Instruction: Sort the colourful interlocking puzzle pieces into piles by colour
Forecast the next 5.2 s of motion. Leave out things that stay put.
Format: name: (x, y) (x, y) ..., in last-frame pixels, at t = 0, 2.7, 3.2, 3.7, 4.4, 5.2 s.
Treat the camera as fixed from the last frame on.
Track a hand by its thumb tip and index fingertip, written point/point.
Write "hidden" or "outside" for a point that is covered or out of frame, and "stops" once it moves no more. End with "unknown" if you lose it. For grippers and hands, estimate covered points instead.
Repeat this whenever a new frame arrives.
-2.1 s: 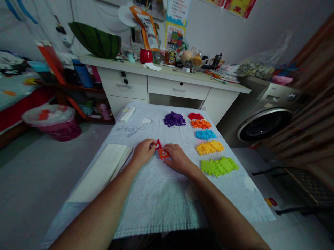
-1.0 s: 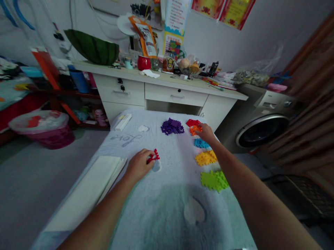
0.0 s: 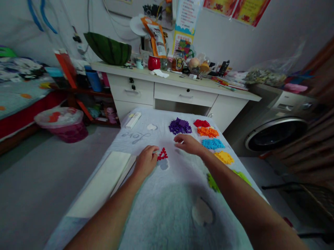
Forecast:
left hand: (155, 153)/(160, 150) (175, 165)/(176, 155) (173, 173)/(177, 156) (174, 174)/(177, 155) (176, 177)/(180, 158) (172, 167)/(175, 154)
right hand: (177, 145)/(174, 141) (184, 126)/(185, 125) (186, 128)/(187, 127) (186, 130)/(187, 129) (190, 127)/(191, 126) (231, 168)/(237, 167)

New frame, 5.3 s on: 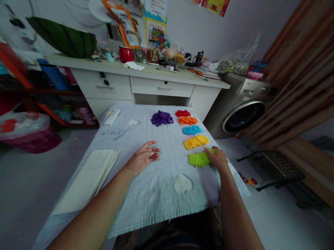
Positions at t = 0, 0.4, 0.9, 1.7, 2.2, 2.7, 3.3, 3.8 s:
bunch of green puzzle pieces: (201, 159) (193, 158) (174, 158) (154, 153) (157, 152) (157, 146) (152, 146) (149, 142)
bunch of yellow puzzle pieces: (196, 142) (196, 142) (196, 142) (196, 142) (190, 142) (188, 141) (165, 147) (159, 152)
left hand: (154, 154)/(156, 143) (161, 160)/(160, 146) (170, 181)/(170, 149) (155, 151)/(139, 132) (160, 164)/(160, 147) (154, 150)/(152, 140) (155, 152)/(153, 142) (149, 147)/(151, 141)
right hand: (205, 148)/(211, 147) (196, 149)/(202, 145) (177, 151)/(182, 145) (168, 148)/(163, 141) (195, 134)/(199, 130) (189, 137)/(195, 133) (169, 141)/(170, 132) (164, 150)/(161, 139)

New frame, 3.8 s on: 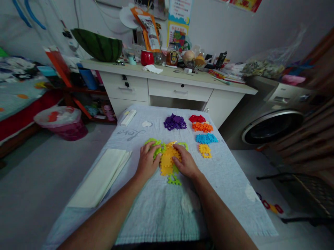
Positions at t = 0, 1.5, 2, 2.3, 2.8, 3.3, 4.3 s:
bunch of green puzzle pieces: (159, 149) (166, 150) (166, 149) (165, 148) (166, 146) (166, 141) (162, 141)
bunch of yellow puzzle pieces: (169, 159) (167, 166) (167, 164) (173, 159) (174, 156) (164, 159) (160, 161)
left hand: (159, 153)/(161, 147) (160, 156)/(164, 149) (162, 158)/(163, 149) (169, 169)/(172, 156) (164, 162)/(166, 153) (160, 154)/(159, 146) (153, 151)/(156, 145)
right hand: (174, 158)/(172, 146) (181, 150)/(180, 144) (189, 145)/(188, 141) (186, 150)/(186, 147) (183, 147)/(184, 140) (174, 155)/(169, 150) (166, 164)/(157, 159)

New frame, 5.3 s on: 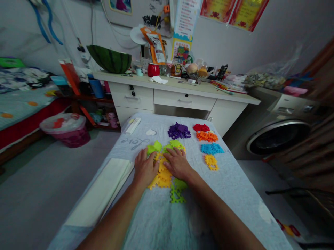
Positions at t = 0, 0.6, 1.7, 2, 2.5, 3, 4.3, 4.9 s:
bunch of green puzzle pieces: (165, 149) (171, 150) (178, 161) stops
bunch of yellow puzzle pieces: (162, 174) (168, 174) (171, 178) stops
bunch of blue puzzle pieces: (211, 149) (211, 149) (208, 149) (204, 150) (184, 152) (168, 165) (169, 162) (173, 167)
left hand: (156, 160)/(156, 152) (160, 163)/(161, 155) (160, 163)/(162, 156) (160, 163)/(162, 155) (161, 162)/(162, 156) (168, 168)/(167, 156) (164, 163)/(167, 159) (165, 164)/(171, 161)
right hand: (164, 163)/(162, 155) (169, 158)/(167, 151) (204, 152)/(209, 144) (202, 154)/(204, 144) (179, 158)/(182, 144) (177, 160)/(172, 156) (212, 163)/(209, 155) (206, 164)/(209, 159)

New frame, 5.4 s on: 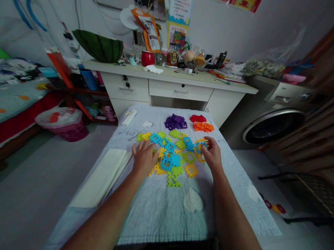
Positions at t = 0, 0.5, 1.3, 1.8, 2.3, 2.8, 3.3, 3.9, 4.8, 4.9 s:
bunch of blue puzzle pieces: (167, 153) (170, 151) (162, 148) (164, 145) stops
left hand: (158, 151)/(158, 146) (174, 169)/(178, 161) (157, 153)/(155, 154) (154, 152)/(156, 150) (157, 154)/(158, 148) (156, 151)/(155, 147) (154, 150)/(152, 151) (149, 142)/(149, 141) (154, 148)/(153, 143) (154, 149)/(153, 143)
right hand: (202, 145)/(203, 139) (187, 146)/(186, 139) (182, 151)/(179, 142) (185, 152)/(182, 150) (190, 153)/(186, 151) (191, 153)/(190, 145) (186, 152)/(185, 143) (187, 149)/(187, 142) (177, 155)/(176, 154) (173, 154)/(172, 146)

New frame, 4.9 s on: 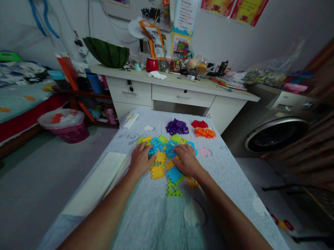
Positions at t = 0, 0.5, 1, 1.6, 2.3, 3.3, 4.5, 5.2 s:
bunch of orange puzzle pieces: (205, 133) (205, 133) (204, 131) (203, 137) (198, 137) (182, 148) (180, 152) (180, 152)
left hand: (155, 154)/(153, 147) (155, 153)/(154, 148) (154, 153)/(153, 147) (154, 153)/(153, 148) (154, 153)/(153, 148) (163, 158)/(164, 153) (163, 163)/(164, 160) (157, 157)/(156, 149)
right hand: (174, 159)/(173, 151) (187, 139)/(189, 136) (193, 133)/(202, 129) (198, 142)/(204, 136) (192, 141)/(195, 133) (180, 138)/(176, 133) (194, 141)/(199, 135) (201, 144)/(199, 140)

